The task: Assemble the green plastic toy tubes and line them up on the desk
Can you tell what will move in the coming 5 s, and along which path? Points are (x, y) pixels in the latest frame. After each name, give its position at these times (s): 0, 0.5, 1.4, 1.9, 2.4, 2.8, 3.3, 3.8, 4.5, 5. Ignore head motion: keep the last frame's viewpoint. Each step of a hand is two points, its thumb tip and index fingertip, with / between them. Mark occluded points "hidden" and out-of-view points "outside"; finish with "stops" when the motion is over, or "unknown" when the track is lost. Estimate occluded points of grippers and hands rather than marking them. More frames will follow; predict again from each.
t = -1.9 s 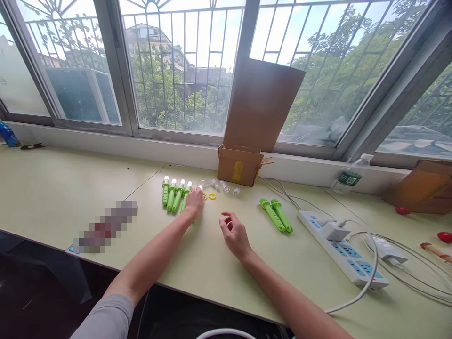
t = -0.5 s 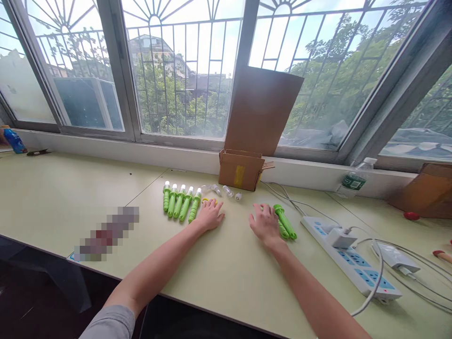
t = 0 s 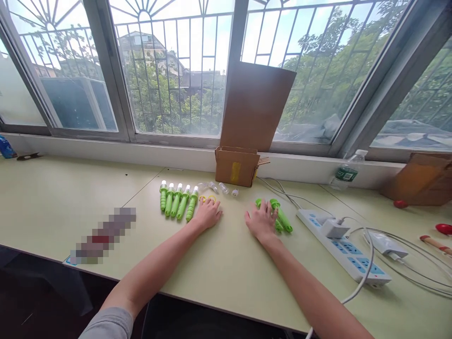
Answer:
green plastic toy tube: (268, 217) (241, 222) (242, 213) (241, 214) (241, 215) stops
yellow plastic ring: (211, 199) (211, 199) (226, 198) (226, 199) (227, 199) (227, 199) (226, 204) stops
left hand: (222, 212)/(220, 204) (222, 213)/(219, 209) (225, 208)/(228, 193) (225, 206)/(229, 198) (226, 203)/(229, 196) (228, 206)/(227, 204) (230, 209)/(225, 209) (230, 211)/(229, 203) (224, 209)/(230, 202) (231, 211)/(232, 203)
right hand: (249, 213)/(252, 207) (238, 215)/(241, 205) (240, 213)/(239, 208) (238, 215)/(236, 210) stops

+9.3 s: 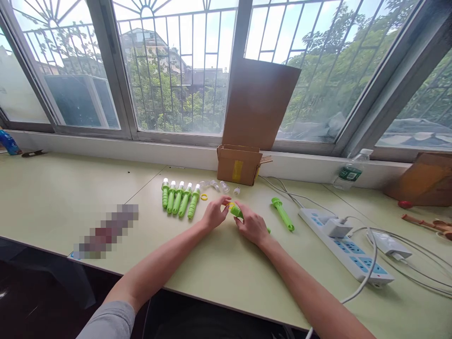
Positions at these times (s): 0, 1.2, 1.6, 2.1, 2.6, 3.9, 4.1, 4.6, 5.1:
green plastic toy tube: (249, 220) (249, 220) (248, 219) (249, 219) (249, 216) (245, 229) stops
left hand: (228, 208)/(232, 201) (234, 214)/(237, 205) (234, 213)/(237, 204) (236, 214)/(242, 204) (238, 212)/(242, 205) (244, 210)/(239, 203) (243, 211)/(237, 206) (242, 213)/(239, 204) (239, 209)/(239, 206)
right hand: (238, 218)/(235, 202) (238, 216)/(235, 201) (238, 214)/(236, 199) (240, 214)/(237, 198) (240, 212)/(238, 197) stops

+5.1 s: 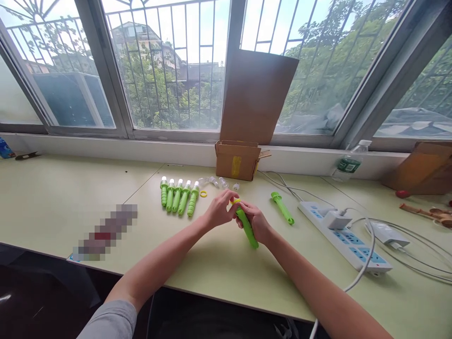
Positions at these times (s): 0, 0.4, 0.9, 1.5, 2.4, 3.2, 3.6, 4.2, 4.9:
left hand: (239, 204)/(238, 201) (239, 205)/(238, 202) (240, 205)/(238, 204) (240, 205)/(238, 203) (237, 201)/(235, 200) (235, 202)/(233, 200) (231, 199)/(231, 199) (237, 203)/(232, 199) (237, 202)/(230, 200)

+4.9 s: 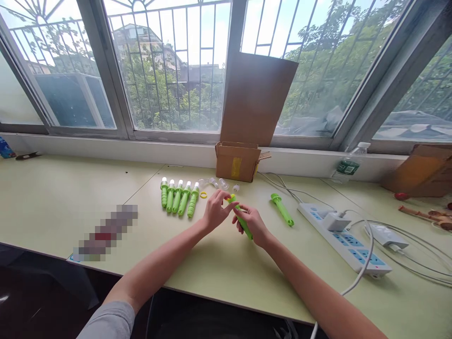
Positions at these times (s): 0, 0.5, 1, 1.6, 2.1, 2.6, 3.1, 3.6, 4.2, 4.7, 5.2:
right hand: (235, 208)/(233, 211) (235, 207)/(235, 216) (236, 206)/(235, 215) (238, 206)/(235, 215) (233, 213)/(231, 213) (232, 213)/(234, 214) (232, 210)/(230, 216) (234, 208)/(233, 220) (236, 208)/(237, 215) stops

